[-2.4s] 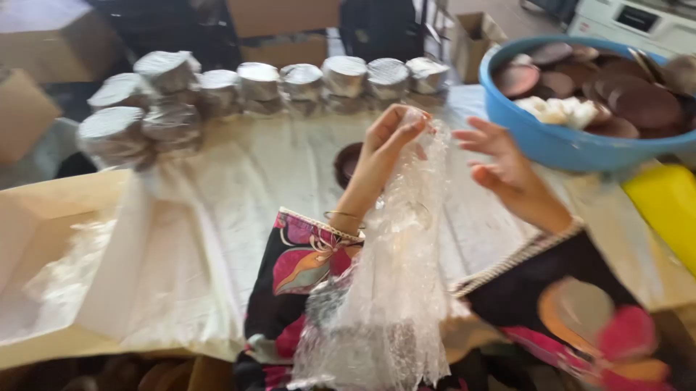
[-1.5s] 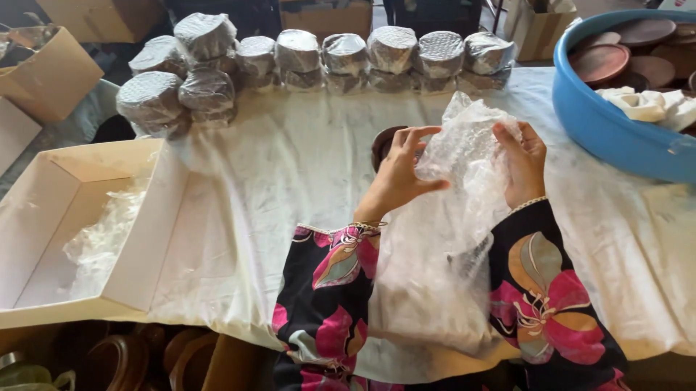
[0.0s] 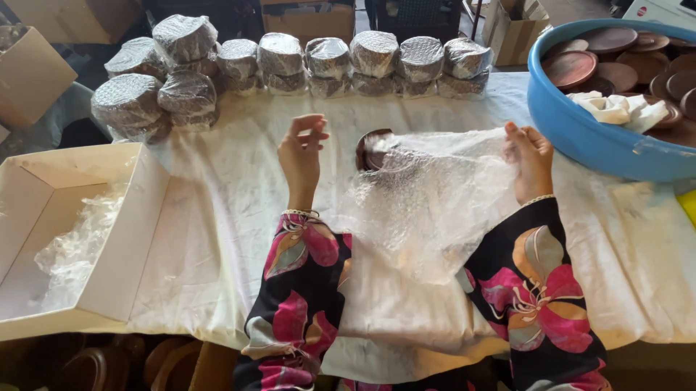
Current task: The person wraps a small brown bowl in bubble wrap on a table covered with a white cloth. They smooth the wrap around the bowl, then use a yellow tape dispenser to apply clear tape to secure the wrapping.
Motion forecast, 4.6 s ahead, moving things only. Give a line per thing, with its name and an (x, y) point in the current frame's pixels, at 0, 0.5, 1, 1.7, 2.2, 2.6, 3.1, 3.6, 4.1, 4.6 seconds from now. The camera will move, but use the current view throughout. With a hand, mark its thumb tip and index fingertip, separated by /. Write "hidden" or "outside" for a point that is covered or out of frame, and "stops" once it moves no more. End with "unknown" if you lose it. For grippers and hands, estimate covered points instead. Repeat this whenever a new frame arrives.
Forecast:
clear bubble wrap sheet: (430, 195) (433, 208) (429, 211) (422, 200) (423, 218) (422, 213) (416, 211) (417, 215) (416, 223) (425, 223)
left hand: (319, 124)/(320, 116) (380, 148)/(379, 133) (388, 163)/(388, 143) (362, 139)/(367, 134) (408, 160)/(410, 131) (424, 175)/(399, 123) (409, 168)/(395, 121) (410, 164)/(402, 143) (413, 160)/(412, 154) (428, 184)/(427, 172)
right hand: (510, 124)/(512, 139) (477, 152)/(478, 147) (486, 151)/(487, 144) (482, 150)/(486, 145) (424, 170)/(422, 135) (427, 160)/(433, 150) (445, 149)/(451, 150) (444, 152)/(448, 149) (432, 159)/(431, 159) (449, 145)/(450, 154)

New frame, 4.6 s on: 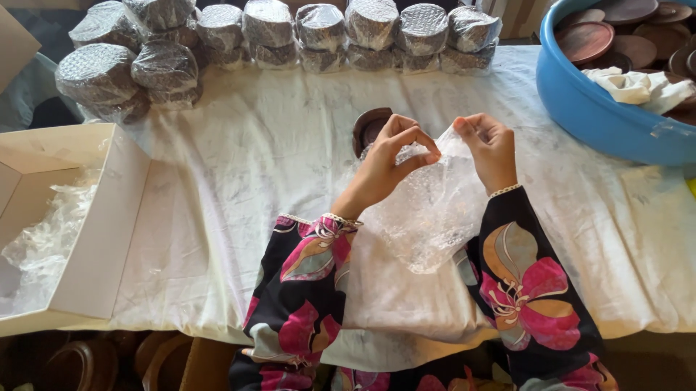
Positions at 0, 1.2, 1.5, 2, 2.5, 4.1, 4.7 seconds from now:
clear bubble wrap sheet: (430, 204) (414, 194) (422, 192) (407, 193) (409, 187) hidden (398, 212)
left hand: (435, 163)/(435, 149) (380, 115)/(379, 110) (360, 102)/(366, 82) (385, 120)/(388, 112) (339, 94)/(345, 88) (120, 185)/(111, 170) (270, 122)/(253, 103)
right hand: (457, 120)/(458, 129) (441, 155)/(449, 135) (464, 127)/(470, 114) (444, 147)/(456, 132) (454, 148)/(464, 134) unknown

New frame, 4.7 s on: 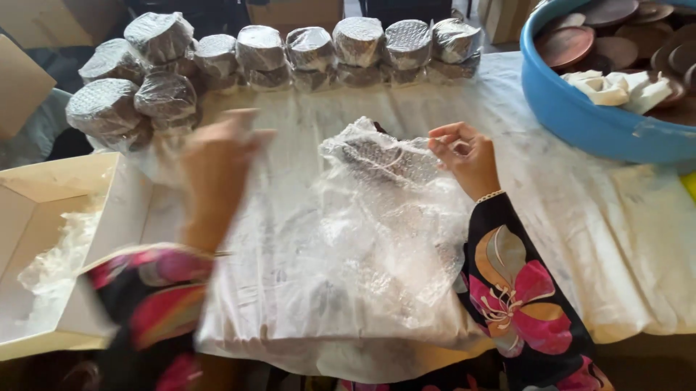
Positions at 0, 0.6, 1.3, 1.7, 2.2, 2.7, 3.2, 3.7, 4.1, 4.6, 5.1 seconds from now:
clear bubble wrap sheet: (391, 217) (395, 214) (410, 216) (400, 205) (392, 215) (362, 179) (351, 169) (359, 197) (370, 197) (406, 176) (342, 161)
left hand: (264, 137)/(247, 120) (373, 125)/(367, 124) (427, 112)/(432, 87) (367, 112)/(366, 91) (439, 130)/(435, 107) (329, 57)/(327, 57) (271, 61)/(275, 64) (333, 75)/(325, 74) (401, 100)/(398, 95) (384, 164)/(383, 118) unknown
right hand: (430, 141)/(431, 137) (439, 175)/(432, 157) (470, 125)/(467, 121) (497, 118)/(498, 117) (453, 127)/(459, 117) (433, 164)/(434, 154) (446, 144)/(440, 137) (445, 136)/(452, 118) (418, 144)/(425, 109) (515, 100)/(520, 102) (476, 115)/(475, 115)

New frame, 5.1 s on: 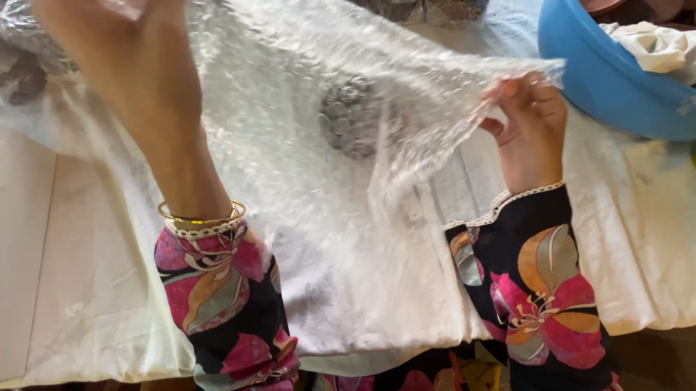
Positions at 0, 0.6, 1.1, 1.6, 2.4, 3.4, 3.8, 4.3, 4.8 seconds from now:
clear bubble wrap sheet: (337, 136) (363, 184) (389, 173) (386, 193) (424, 211) (433, 203) (430, 211) (421, 217) (413, 213)
right hand: (514, 88)/(512, 87) (522, 92)/(519, 91) (517, 95)/(523, 88) (487, 109)/(502, 74) (490, 117)/(477, 121) (496, 102)/(486, 101) (493, 110)/(492, 103) (466, 110)/(468, 108) (471, 109)/(470, 108)

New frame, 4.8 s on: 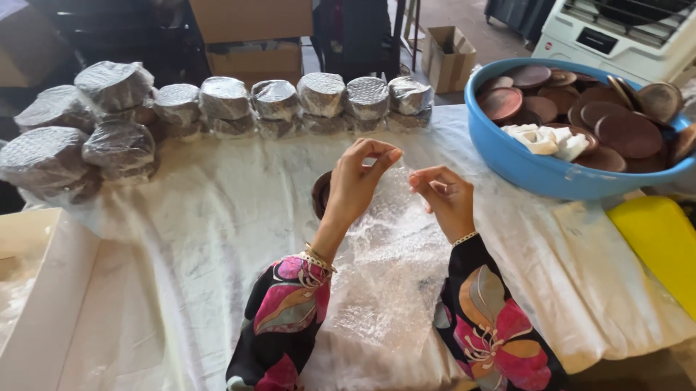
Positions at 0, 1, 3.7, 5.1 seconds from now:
clear bubble wrap sheet: (386, 261) (393, 269) (381, 279) (382, 273)
left hand: (396, 153)/(394, 151) (407, 174)/(404, 159) outside (373, 186)/(371, 182)
right hand: (416, 178)/(416, 178) (418, 177)/(418, 169) (413, 179)/(417, 179) (390, 197)/(385, 191)

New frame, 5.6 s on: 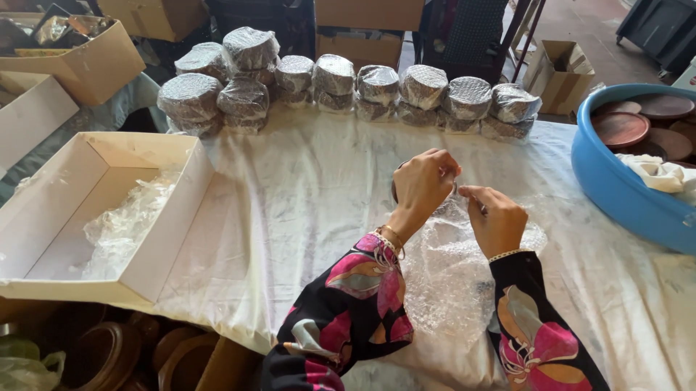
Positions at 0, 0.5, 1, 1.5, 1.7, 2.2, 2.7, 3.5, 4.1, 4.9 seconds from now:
clear bubble wrap sheet: (455, 272) (458, 280) (459, 278) (454, 265) (455, 260) (452, 264) (455, 266) (459, 272) (451, 247) (439, 227)
left hand: (456, 168)/(455, 170) (430, 145)/(429, 146) (437, 356)/(477, 339) (357, 376)/(384, 352) (244, 212)/(235, 205) (112, 185)/(128, 179) (157, 145)/(149, 133) (493, 198)/(493, 175) (427, 163)/(433, 157) (383, 126)/(394, 126)
right hand: (469, 194)/(465, 189) (470, 192)/(466, 194) (484, 213)/(479, 203) (493, 206)/(486, 199) (493, 202)/(490, 197) (486, 207)/(487, 203) (486, 199)/(489, 199) (517, 197)/(512, 190) (511, 195)/(510, 193) (533, 197)/(535, 201)

